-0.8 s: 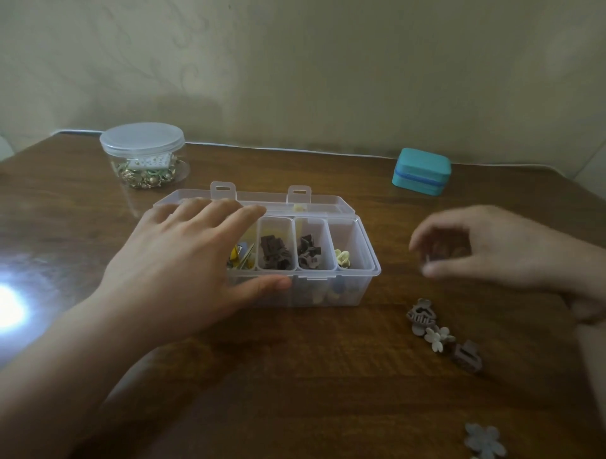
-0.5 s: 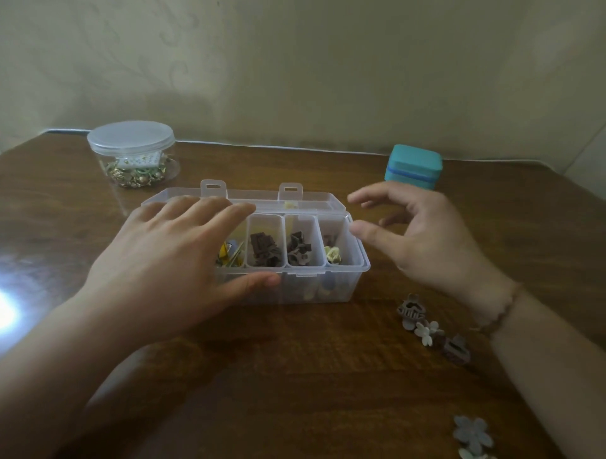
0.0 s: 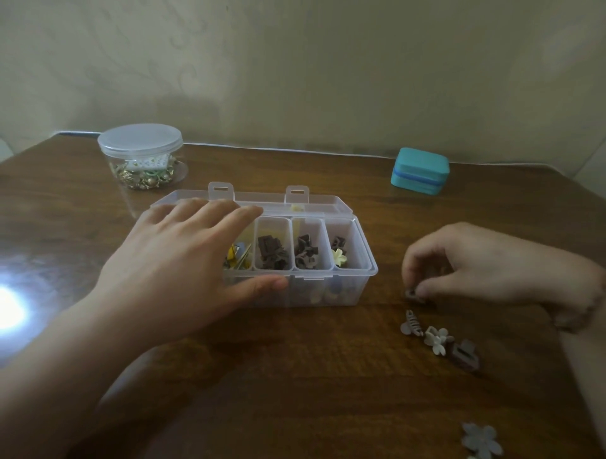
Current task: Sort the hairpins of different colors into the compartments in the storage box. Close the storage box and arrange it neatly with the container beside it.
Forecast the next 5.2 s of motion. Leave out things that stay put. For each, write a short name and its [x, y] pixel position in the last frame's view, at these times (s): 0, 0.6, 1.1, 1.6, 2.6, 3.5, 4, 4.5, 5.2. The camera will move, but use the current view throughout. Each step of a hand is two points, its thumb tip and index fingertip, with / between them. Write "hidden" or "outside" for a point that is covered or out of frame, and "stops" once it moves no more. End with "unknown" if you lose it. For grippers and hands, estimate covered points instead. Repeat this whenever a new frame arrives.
small brown openwork hair clip: [414, 294] [342, 260] [342, 260] [342, 260] [342, 260] hidden hidden hidden hidden
taupe ribbed hair clip: [411, 324] [408, 326] [359, 208] [337, 242] hidden hidden hidden hidden hidden
white flower hair clip: [437, 340] [437, 340] [437, 340] [429, 324] [340, 244] [340, 244] [340, 244] [340, 244] hidden
brown rectangular hair clip: [465, 355] [465, 355] [465, 355] [465, 355] [419, 281] [302, 231] stops
cream flower hair clip: hidden hidden hidden hidden hidden hidden hidden [387, 226] [346, 250]
left hand: [287, 273]/[255, 210] [287, 274]/[257, 207] [286, 272]/[255, 209] [286, 272]/[254, 208] [287, 274]/[258, 207] [286, 275]/[262, 201] [282, 274]/[257, 203] [236, 197]/[220, 162] [67, 118]/[146, 133]
right hand: [410, 296]/[399, 292] [404, 332]/[384, 300] [349, 219]/[353, 200] [417, 343]/[401, 325] [403, 292]/[390, 275] [424, 440]/[419, 429] [273, 191]/[273, 169] [377, 189]/[373, 194] [422, 163]/[367, 165]

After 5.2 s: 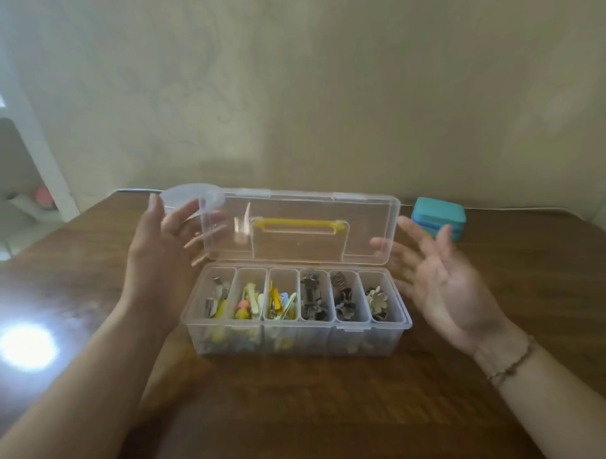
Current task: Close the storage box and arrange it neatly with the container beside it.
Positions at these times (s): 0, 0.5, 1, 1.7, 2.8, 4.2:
clear storage box with yellow handle: [297, 305] [300, 311] [303, 311] [324, 262] [326, 186] [326, 186]
small turquoise case: [438, 219] [438, 219] [438, 219] [438, 219] [438, 219] [436, 203]
left hand: [157, 197]/[210, 202] [253, 336]/[246, 302] [257, 340]/[236, 301] [271, 270]/[255, 225] [236, 210]/[213, 180] [288, 214]/[253, 186]
right hand: [441, 225]/[391, 222] [385, 318]/[388, 307] [352, 334]/[377, 299] [391, 270]/[389, 249] [369, 204]/[376, 176] [421, 209]/[444, 197]

